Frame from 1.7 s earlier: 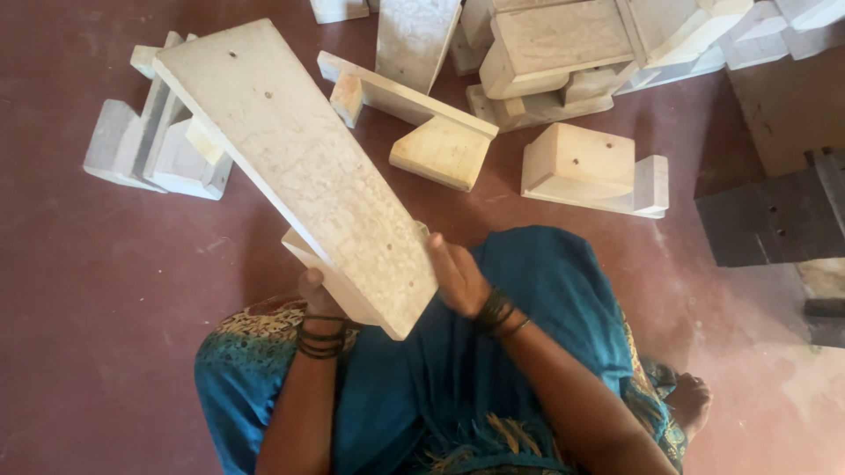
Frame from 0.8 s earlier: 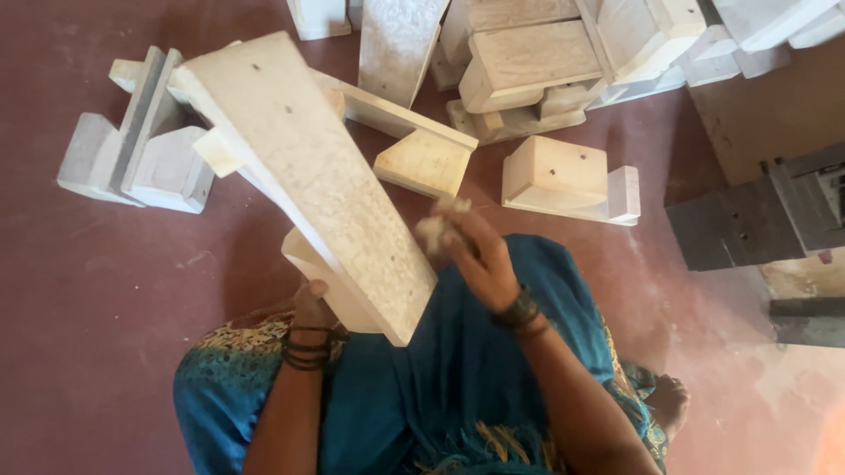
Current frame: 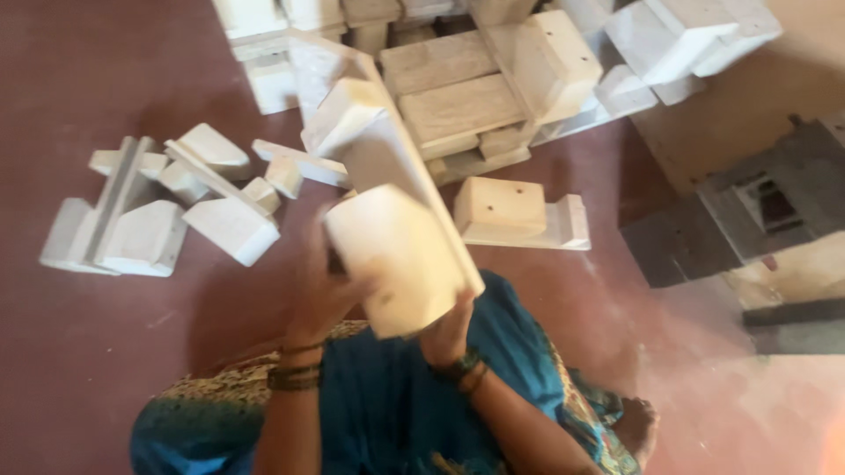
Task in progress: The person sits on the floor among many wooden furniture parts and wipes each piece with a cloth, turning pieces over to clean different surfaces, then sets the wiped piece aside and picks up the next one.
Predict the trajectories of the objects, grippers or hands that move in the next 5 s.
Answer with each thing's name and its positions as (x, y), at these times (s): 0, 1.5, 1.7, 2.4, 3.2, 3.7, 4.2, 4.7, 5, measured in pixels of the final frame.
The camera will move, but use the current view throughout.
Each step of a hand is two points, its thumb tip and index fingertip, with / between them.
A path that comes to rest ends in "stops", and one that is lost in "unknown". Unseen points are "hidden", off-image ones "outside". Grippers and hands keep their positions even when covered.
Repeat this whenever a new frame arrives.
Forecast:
long wooden bracket with mottled plank and blocks: (383, 191) (478, 94) (474, 73) (484, 111) stops
yellowish wooden bracket with two blocks: (306, 164) (306, 164) (306, 164) (306, 164) (346, 184) (333, 201) (333, 262) (318, 245) (313, 251)
crumpled beige wiping cloth: hidden (442, 234) (444, 228) (433, 237) (417, 194) (414, 228) (386, 321) (404, 263) (388, 247)
left hand: (379, 280)/(341, 218) (506, 160)/(506, 87) (504, 133)/(502, 57) (453, 198)/(442, 144) (327, 273)/(318, 246) (335, 241)/(318, 230) (347, 283)/(297, 240) (321, 284)/(310, 219) (327, 284)/(335, 220)
right hand: (466, 287)/(433, 257) (474, 196)/(435, 186) (464, 200)/(434, 196) (458, 201)/(435, 203) (409, 194)/(419, 170) (401, 225)/(412, 215) (373, 321)/(386, 321) (401, 244)/(407, 245) (391, 236)/(391, 233)

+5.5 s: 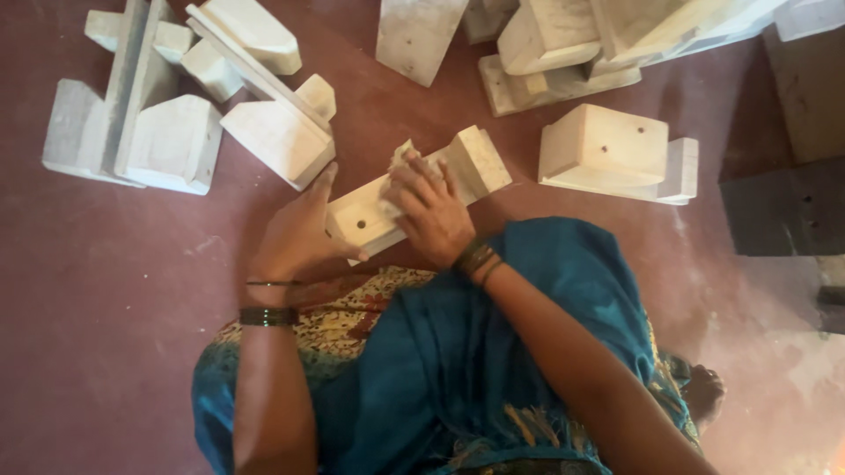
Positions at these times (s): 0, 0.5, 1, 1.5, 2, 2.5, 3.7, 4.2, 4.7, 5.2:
crumpled beige wiping cloth: (401, 174) (345, 211) (446, 183) (412, 195) (413, 196) (410, 190) (385, 165) (331, 220) (352, 259) (430, 141)
left hand: (366, 260)/(335, 160) (316, 192)/(285, 140) (313, 214)/(309, 216) (326, 240)/(327, 244) (192, 239)/(196, 239) (314, 262)/(314, 259) (365, 261)/(325, 170) (282, 195)/(314, 155) (287, 199)/(320, 171) (355, 234)/(333, 177)
right hand: (399, 216)/(387, 188) (355, 262)/(324, 245) (459, 172)/(458, 157) (420, 193)/(410, 172) (421, 194)/(414, 173) (416, 188)/(409, 169) (381, 204)/(376, 168) (363, 262)/(321, 248) (380, 276)/(370, 264) (456, 168)/(443, 149)

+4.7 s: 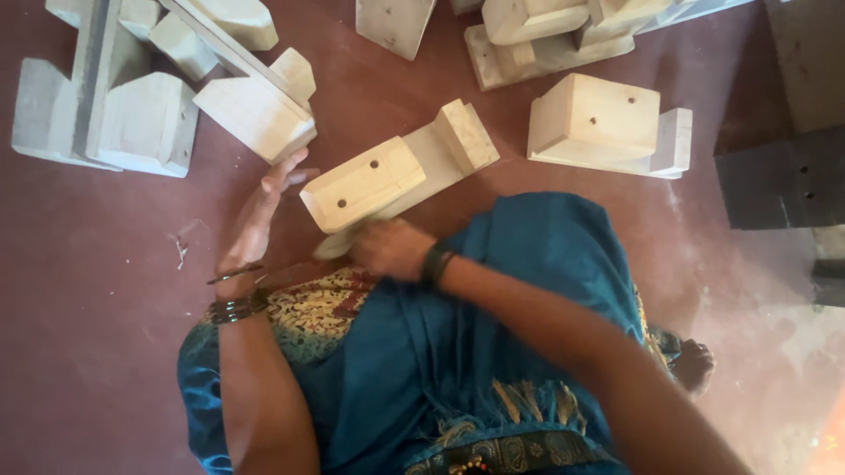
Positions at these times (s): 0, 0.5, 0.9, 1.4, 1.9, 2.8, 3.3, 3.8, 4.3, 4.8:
yellowish wooden bracket with two blocks: (400, 172) (395, 175) (403, 169) (405, 176) (407, 187) stops
crumpled beige wiping cloth: (341, 241) (416, 118) (390, 130) (446, 208) (441, 180) (423, 221) (419, 224) (436, 128) (441, 206) (375, 141)
left hand: (265, 180)/(302, 151) (339, 215)/(315, 157) (391, 219)/(353, 145) (382, 222)/(362, 156) (383, 227)/(367, 159) (380, 224)/(365, 162) (381, 227)/(366, 162) (383, 227)/(365, 161) (365, 213)/(335, 141) (316, 171)/(309, 139)
right hand: (370, 258)/(359, 246) (443, 145)/(430, 126) (425, 135)/(398, 159) (436, 164)/(451, 178) (432, 217)/(431, 188) (425, 173)/(419, 195) (406, 215)/(407, 190) (440, 171)/(427, 140) (450, 189)/(458, 183) (377, 132)/(384, 117)

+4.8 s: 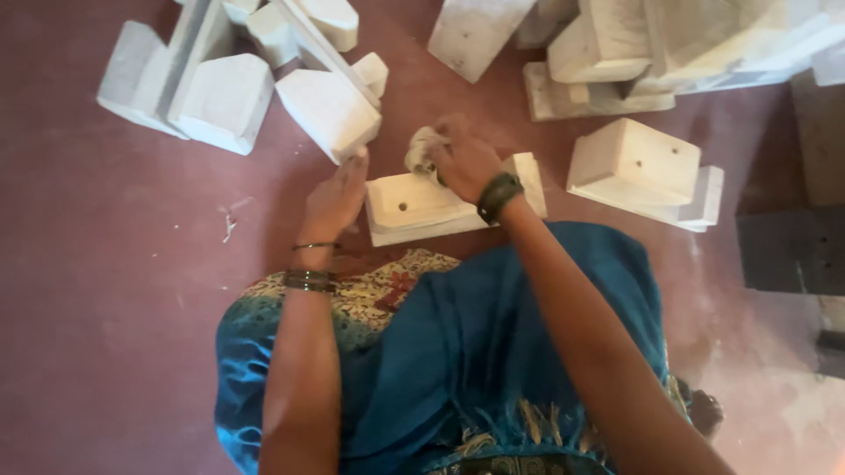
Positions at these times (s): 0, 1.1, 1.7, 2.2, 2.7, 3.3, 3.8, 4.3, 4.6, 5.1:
yellowish wooden bracket with two blocks: (449, 202) (469, 196) (466, 192) (476, 185) (473, 180) (471, 181) (468, 180) (456, 190) stops
crumpled beige wiping cloth: (425, 152) (413, 158) (392, 248) (414, 246) (436, 244) (438, 233) (499, 201) (482, 166) (471, 217) (511, 148)
left hand: (363, 171)/(360, 140) (364, 152)/(375, 162) (363, 152)/(386, 157) (450, 238)/(442, 162) (440, 229)/(436, 156) (419, 191)/(407, 153) (424, 227)/(422, 155) (401, 227)/(402, 144) (408, 228)/(399, 150) (447, 226)/(439, 158)
right hand: (430, 144)/(438, 131) (402, 163)/(408, 157) (393, 294)/(386, 274) (403, 284)/(386, 273) (437, 271)/(419, 258) (435, 269)/(419, 256) (509, 209)/(500, 201) (480, 183)/(469, 161) (482, 223)/(475, 195) (531, 176)/(510, 144)

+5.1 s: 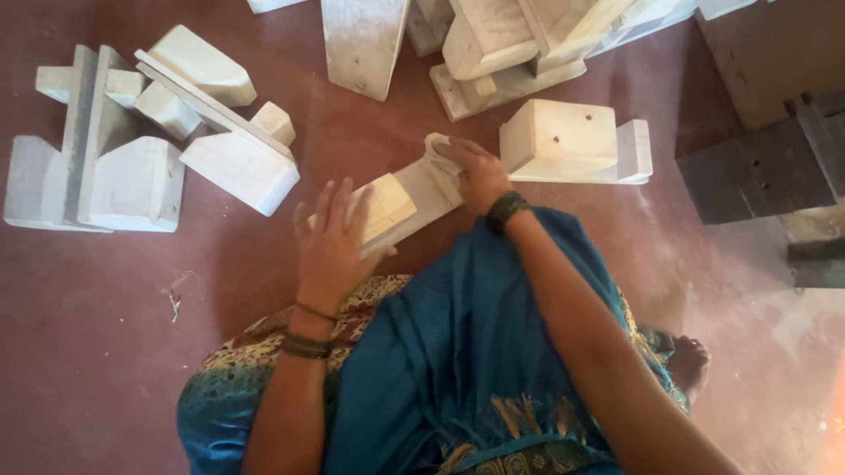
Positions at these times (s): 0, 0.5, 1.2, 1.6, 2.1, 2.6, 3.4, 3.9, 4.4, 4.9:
yellowish wooden bracket with two blocks: (393, 207) (398, 206) (386, 212) (376, 222) (368, 217) (372, 213) (373, 215) (365, 211) (370, 209) (374, 210)
crumpled beige wiping cloth: (441, 152) (476, 150) (471, 192) (468, 180) (459, 172) (338, 271) (451, 206) (469, 178) (377, 248) (393, 229)
left hand: (393, 246)/(363, 185) (379, 255)/(358, 183) (373, 252)/(339, 187) (352, 231)/(307, 187) (323, 209)/(292, 188) (325, 206)/(295, 185) (324, 209)/(294, 186) (314, 206)/(287, 182) (319, 206)/(291, 183) (333, 216)/(297, 185)
right hand: (468, 173)/(438, 148) (494, 159)/(490, 134) (471, 195)/(466, 189) (465, 182)/(474, 167) (445, 202)/(462, 171) (335, 303)/(333, 267) (476, 196)/(465, 186) (471, 179)/(470, 162) (348, 255)/(339, 258) (424, 220)/(409, 220)

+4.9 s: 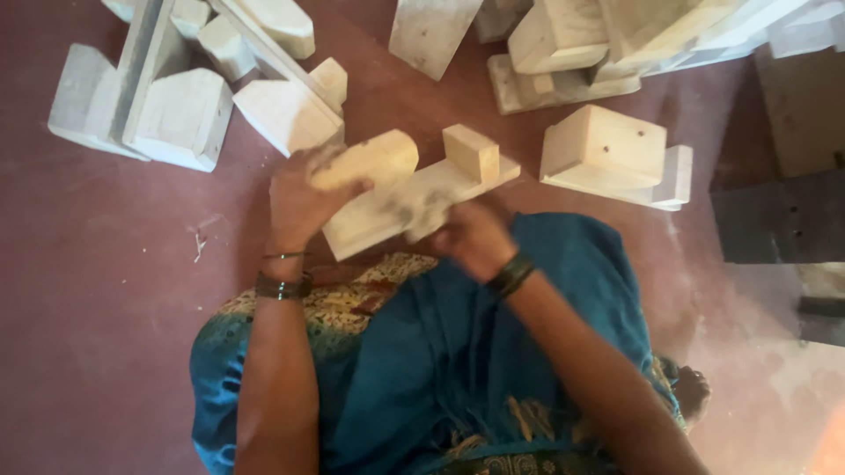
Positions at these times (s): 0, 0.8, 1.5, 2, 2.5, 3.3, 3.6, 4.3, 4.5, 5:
yellowish wooden bracket with two blocks: (412, 187) (412, 197) (396, 199) (402, 196) (410, 175) (418, 183) (419, 174) stops
crumpled beige wiping cloth: (422, 211) (478, 170) (459, 177) (470, 175) (509, 160) (441, 132) (317, 203) (383, 155) (334, 206) (440, 163)
left hand: (370, 186)/(340, 148) (373, 223)/(360, 165) (370, 236)/(343, 183) (370, 236)/(285, 162) (375, 235)/(282, 156) (389, 243)/(306, 157) (384, 248)/(312, 161) (388, 239)/(327, 152) (380, 252)/(316, 166) (389, 238)/(315, 150)
right hand: (455, 207)/(440, 205) (475, 171)/(483, 149) (452, 184)/(464, 148) (462, 181)/(472, 148) (502, 161)/(507, 131) (438, 173)/(418, 125) (334, 213)/(309, 175) (409, 212)/(380, 174) (355, 244)/(336, 206) (446, 159)/(454, 156)

